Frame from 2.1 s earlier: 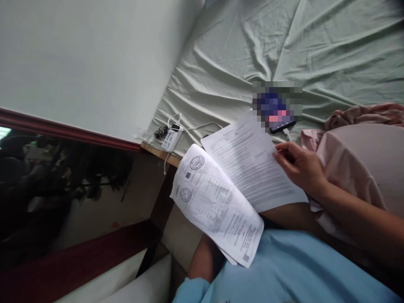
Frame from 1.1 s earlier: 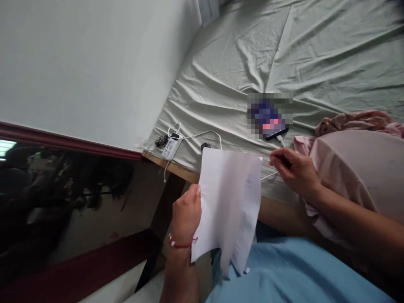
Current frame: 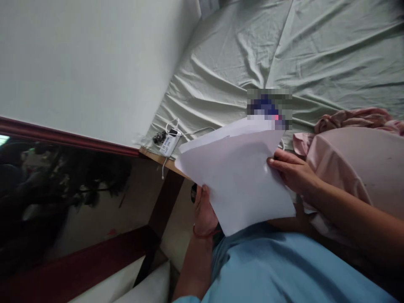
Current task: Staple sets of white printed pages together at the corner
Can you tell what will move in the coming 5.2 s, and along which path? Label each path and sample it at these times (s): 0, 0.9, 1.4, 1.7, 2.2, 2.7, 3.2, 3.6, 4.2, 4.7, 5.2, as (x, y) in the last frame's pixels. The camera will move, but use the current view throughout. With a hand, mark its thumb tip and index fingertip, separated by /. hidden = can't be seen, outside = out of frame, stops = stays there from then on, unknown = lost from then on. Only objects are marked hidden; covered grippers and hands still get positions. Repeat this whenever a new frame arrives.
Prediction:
stack of white printed pages: (240, 173) (250, 187) (257, 189) (254, 186) (255, 189) (262, 202) (261, 204) (262, 206) (262, 205) (258, 198) (258, 196)
left hand: (205, 186)/(205, 176) (230, 196)/(229, 188) (238, 205)/(235, 195) (231, 194)/(231, 187) (227, 192)/(231, 187) (236, 198)/(242, 193) (225, 187)/(237, 189) (234, 186)/(231, 196) (232, 188)/(236, 189) (218, 180)/(222, 175) (219, 180)/(221, 184)
right hand: (267, 162)/(260, 154) (260, 173)/(257, 175) unknown

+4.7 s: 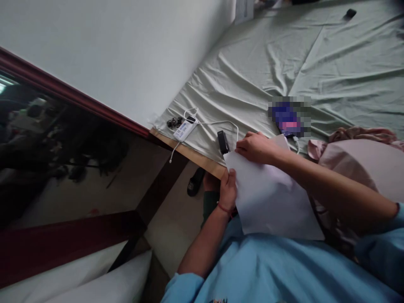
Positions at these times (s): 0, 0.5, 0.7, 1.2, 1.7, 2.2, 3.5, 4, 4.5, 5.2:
stack of white printed pages: (270, 189) (268, 190) (267, 188) (266, 185) (266, 183) (265, 185) (266, 173) (264, 164) stops
left hand: (234, 167)/(236, 165) (233, 169)/(234, 173) (234, 168)/(233, 172) (231, 169)/(233, 171) (233, 170)/(233, 173) (235, 167)/(232, 171) (235, 164)/(234, 162) (242, 166)/(243, 171) (247, 171)/(248, 169) (241, 169)/(240, 173)
right hand: (235, 149)/(240, 154) (235, 151)/(235, 154) (235, 150)/(235, 153) (233, 147)/(233, 150) (231, 143)/(229, 143) (229, 150)/(221, 154) (285, 162)/(285, 169) (292, 157)/(292, 162) (291, 156)/(293, 161) (293, 157)/(295, 157)

